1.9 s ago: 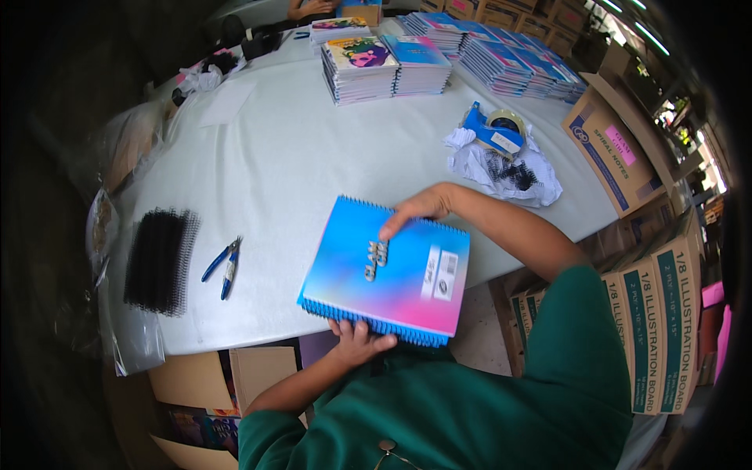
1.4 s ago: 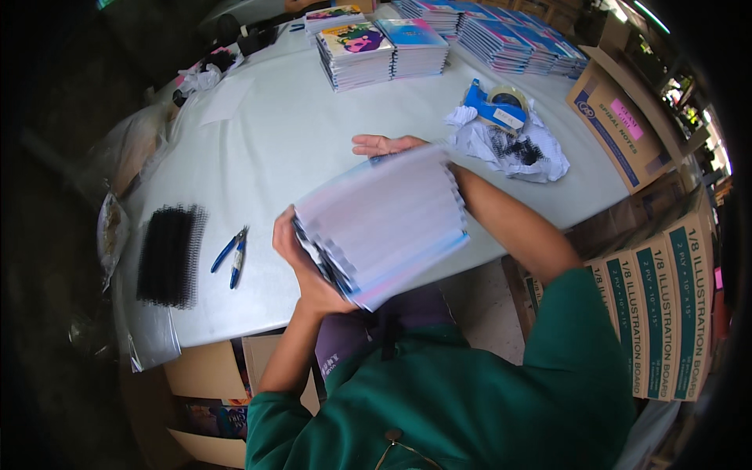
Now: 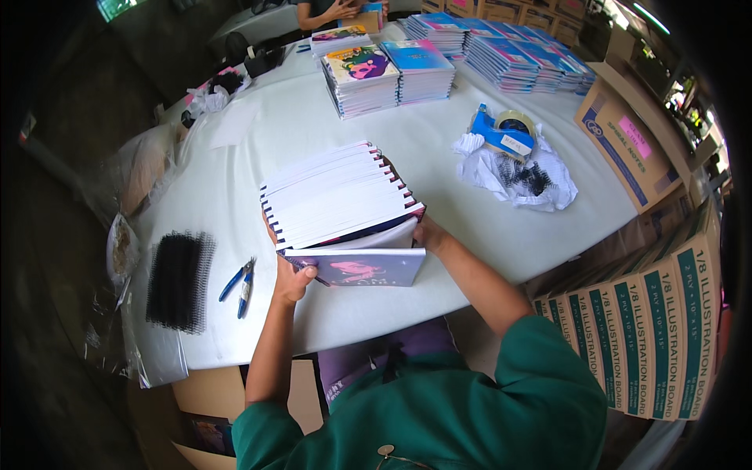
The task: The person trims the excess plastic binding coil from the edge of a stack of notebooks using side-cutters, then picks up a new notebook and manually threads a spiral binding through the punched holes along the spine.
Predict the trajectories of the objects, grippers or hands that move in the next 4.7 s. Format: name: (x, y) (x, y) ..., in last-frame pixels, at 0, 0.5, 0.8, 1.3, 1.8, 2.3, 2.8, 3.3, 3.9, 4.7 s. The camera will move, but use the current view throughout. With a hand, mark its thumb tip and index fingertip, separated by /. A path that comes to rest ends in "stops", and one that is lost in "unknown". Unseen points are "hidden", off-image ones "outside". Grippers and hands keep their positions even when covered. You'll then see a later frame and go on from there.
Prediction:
stack of spiral-bound notebooks with purple front cover: (343, 214) (338, 210) (335, 215) (355, 240) (416, 170) (454, 111) (447, 106) (446, 104) (440, 101) (440, 98)
left hand: (313, 269)/(278, 215) (299, 264)/(286, 220) (314, 288)/(307, 250) (339, 321)/(337, 304) (388, 200)/(379, 188) (439, 103)/(439, 119) (416, 92)/(403, 113) (360, 152)/(334, 142) (352, 133)/(323, 120) (345, 115)/(330, 102)
right hand: (432, 229)/(378, 191) (386, 243)/(376, 171) (387, 238)/(361, 172) (413, 293)/(398, 193) (451, 185)/(433, 191) (483, 104)/(470, 116) (487, 92)/(471, 97) (443, 106)/(462, 149) (444, 109)/(456, 135) (429, 149)/(466, 128)

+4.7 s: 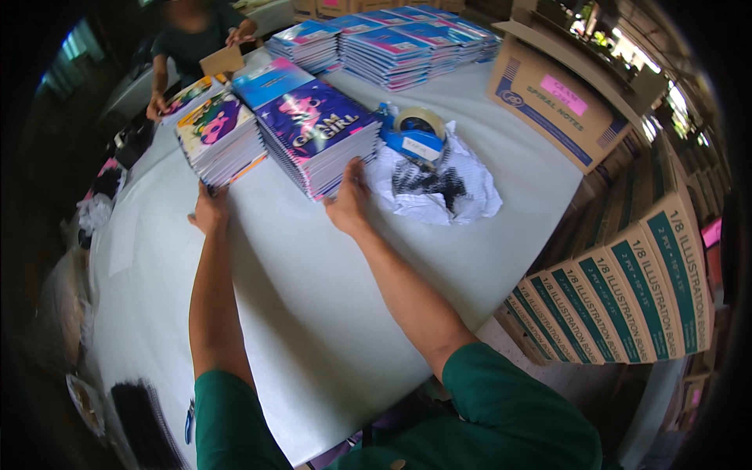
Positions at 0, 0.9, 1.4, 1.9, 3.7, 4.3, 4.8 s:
stack of spiral-bound notebooks with purple front cover: (317, 135) (304, 120) stops
blue tape dispenser: (412, 134) (420, 140) (360, 200) (353, 192) (348, 199) stops
crumpled white paper with black coil scraps: (432, 184) (464, 185) (411, 239) (401, 231) (396, 240) stops
left hand: (223, 188)/(203, 178) (265, 274)/(239, 261) (262, 278)/(236, 264) (307, 344)/(279, 317) outside outside outside
right hand: (325, 199)/(360, 157) (424, 197)/(422, 195) (389, 269)/(385, 266) (366, 293)/(356, 271) outside outside unknown

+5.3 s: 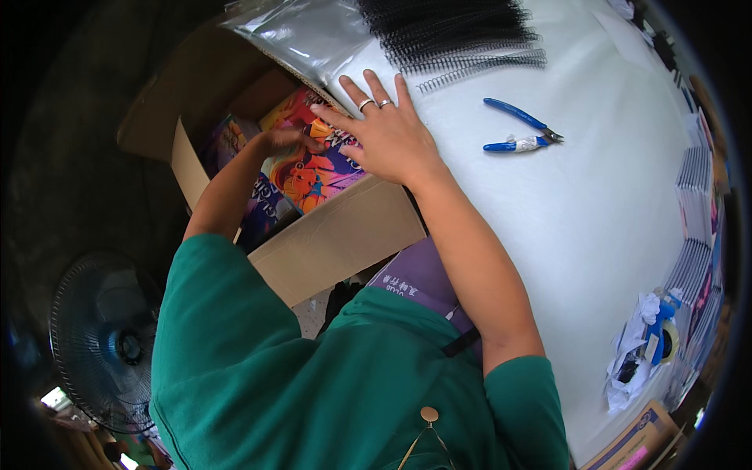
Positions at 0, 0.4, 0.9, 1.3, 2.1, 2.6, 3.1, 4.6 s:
stack of unbound notebooks with orange cover: (317, 167) (239, 126) (259, 138) (471, 226) (578, 235) (574, 234) (575, 239) (671, 376)
small stack of unbound notebooks with white top sheet: hidden (319, 166) (319, 166) (319, 166) (337, 163) (336, 164) (336, 165) (613, 185)
left hand: (325, 143)/(325, 149) (212, 112)/(225, 102) (207, 163)/(237, 133) (393, 195)/(430, 203) (316, 163)/(309, 156) (321, 158)/(307, 150) (322, 155)/(310, 143) (631, 190)/(596, 168)
right hand: (345, 143)/(315, 107) (344, 138)/(318, 103) (439, 83)/(358, 90) (539, 273)/(511, 227) (608, 298)/(593, 257) (607, 300)/(592, 258) (609, 303)/(594, 260) (640, 435)/(662, 400)

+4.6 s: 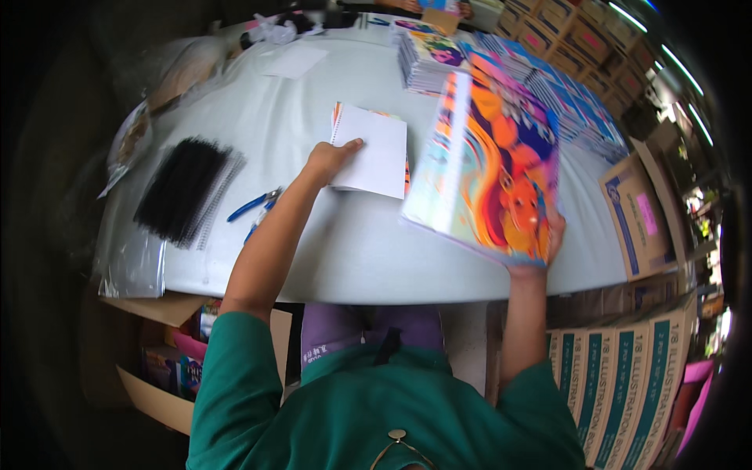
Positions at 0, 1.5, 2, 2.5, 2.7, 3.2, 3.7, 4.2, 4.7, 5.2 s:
stack of unbound notebooks with orange cover: (488, 164) (359, 128) stops
blue-handled side cutters: (259, 208) (259, 208) (262, 174) (377, 116) stops
notebook with orange front and blue back: hidden (387, 157) (414, 231) (402, 237) (383, 249) (385, 240) (383, 236) (386, 236) (384, 244) (381, 249)
black spiral binding coil: hidden hidden hidden hidden hidden hidden (215, 187) (306, 204) (303, 202) (306, 214)
left hand: (361, 143)/(339, 161) (327, 185)/(342, 167) (249, 175)/(247, 172) (341, 229)/(340, 163) (330, 240)/(327, 222) (262, 202)/(263, 175) (231, 175)/(222, 161) (303, 205)/(298, 220) (300, 200)/(295, 215) (314, 224)/(316, 195)
right hand: (555, 209)/(526, 175) (399, 186)/(446, 159) (446, 252)/(445, 245) (438, 258)/(436, 249) (423, 263)/(424, 257) (417, 244)/(414, 241) (417, 241)/(414, 230) (420, 243)/(417, 226) (418, 250)/(412, 233) (416, 260)/(408, 243)

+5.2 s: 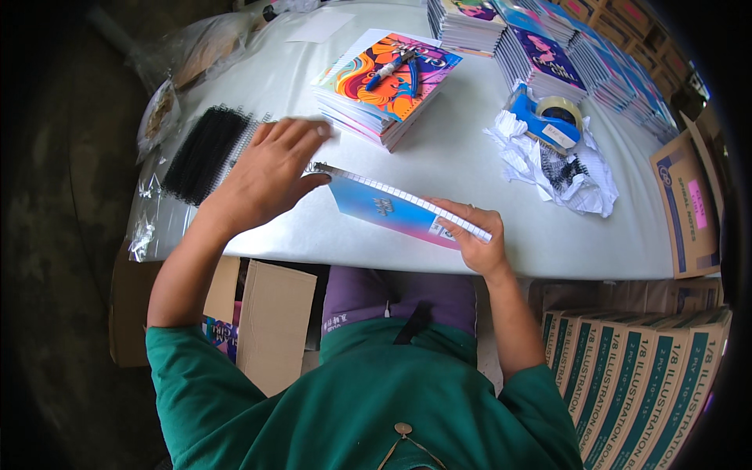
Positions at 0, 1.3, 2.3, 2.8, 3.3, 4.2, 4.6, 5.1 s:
notebook with orange front and blue back: (402, 208) (431, 232) (437, 241) (465, 273) (464, 235) (457, 196) (451, 181) (451, 181)
black spiral binding coil: (315, 168) (288, 201) (305, 171) (425, 198) (472, 192) (468, 156) stops
notebook with orange front and blue back: hidden hidden hidden hidden hidden (390, 75) (381, 55) (409, 205)
left hand: (324, 178)/(325, 147) (371, 296)/(357, 232) (435, 287)/(433, 218) (404, 186)/(402, 167) (413, 175)/(423, 165) (356, 89)/(365, 78) (341, 69)/(352, 53) (335, 208)/(326, 170)
right hand: (442, 223)/(431, 202) (413, 267)/(401, 244) (401, 251)/(397, 219) (441, 212)/(441, 199) (440, 189)/(446, 181) (409, 228)/(421, 174) (408, 221)/(423, 168) (454, 216)/(462, 188)

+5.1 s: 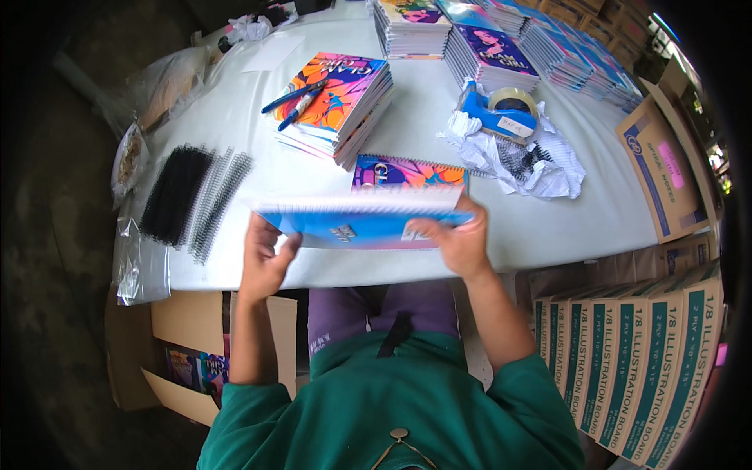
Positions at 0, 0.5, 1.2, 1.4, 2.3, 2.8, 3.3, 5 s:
notebook with orange front and blue back: (364, 222) (365, 219) (362, 220) (360, 221) (356, 226) (343, 254) (355, 266) (312, 247)
black spiral binding coil: hidden hidden (265, 202) (271, 197) (259, 202) (234, 218) (262, 227) (306, 252)
left hand: (297, 235)/(284, 200) (264, 204)/(255, 182) (257, 206)/(266, 218) (267, 202)/(270, 211) (269, 212)/(265, 191) (297, 266)/(241, 213) (338, 319)/(306, 266) (352, 298)/(264, 210)
right hand: (408, 227)/(413, 197) (400, 240)/(399, 223) (401, 224)/(395, 202) (401, 230)/(394, 208) (395, 236)/(381, 215) (381, 264)/(367, 244) (378, 272)/(367, 249) (350, 279)/(334, 256)

